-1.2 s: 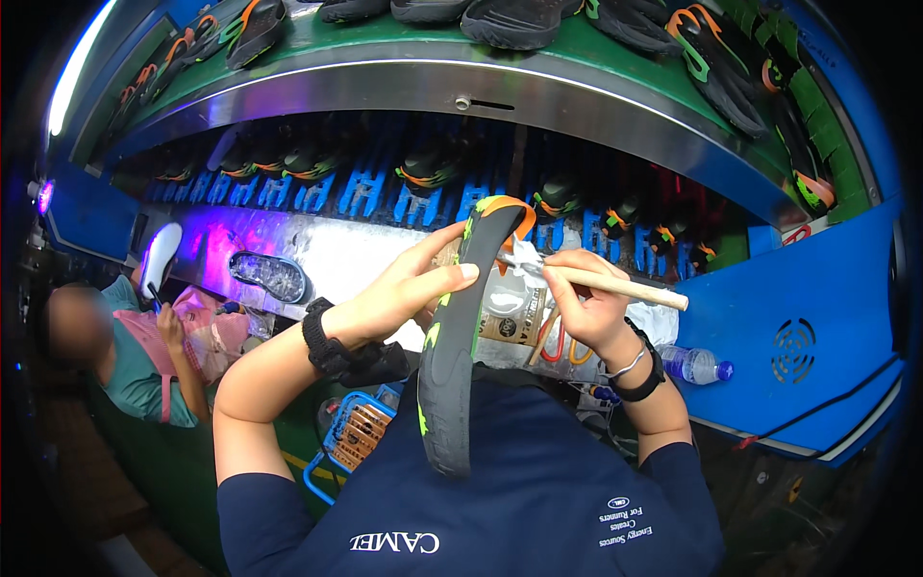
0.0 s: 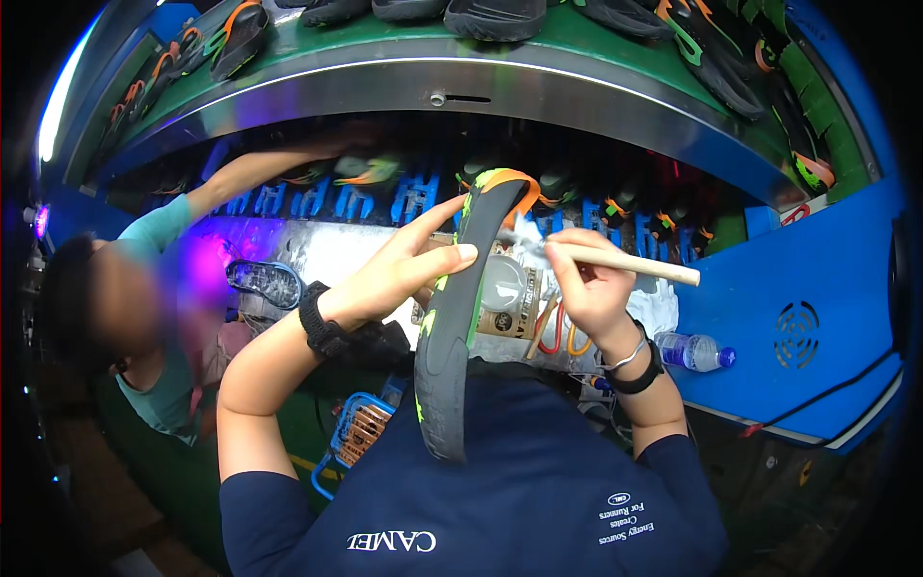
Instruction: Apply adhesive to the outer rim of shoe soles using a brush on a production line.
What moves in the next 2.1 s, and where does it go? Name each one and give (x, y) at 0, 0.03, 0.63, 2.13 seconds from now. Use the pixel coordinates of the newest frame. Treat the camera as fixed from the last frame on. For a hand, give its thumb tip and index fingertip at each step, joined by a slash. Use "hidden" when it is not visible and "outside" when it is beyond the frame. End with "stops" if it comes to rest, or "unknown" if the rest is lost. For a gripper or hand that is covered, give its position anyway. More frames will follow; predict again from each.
black shoe sole with orange and green trim: (454, 307) (455, 307) (462, 301) (470, 286)
wooden-handled glue brush: (606, 258) (606, 260) (621, 240) (640, 259)
left hand: (468, 251)/(465, 200) (466, 251)/(464, 201) (477, 247)/(470, 197) (486, 228)/(482, 188)
right hand: (554, 250)/(555, 243) (549, 254)/(549, 248) (565, 235)/(565, 229) (590, 250)/(588, 245)

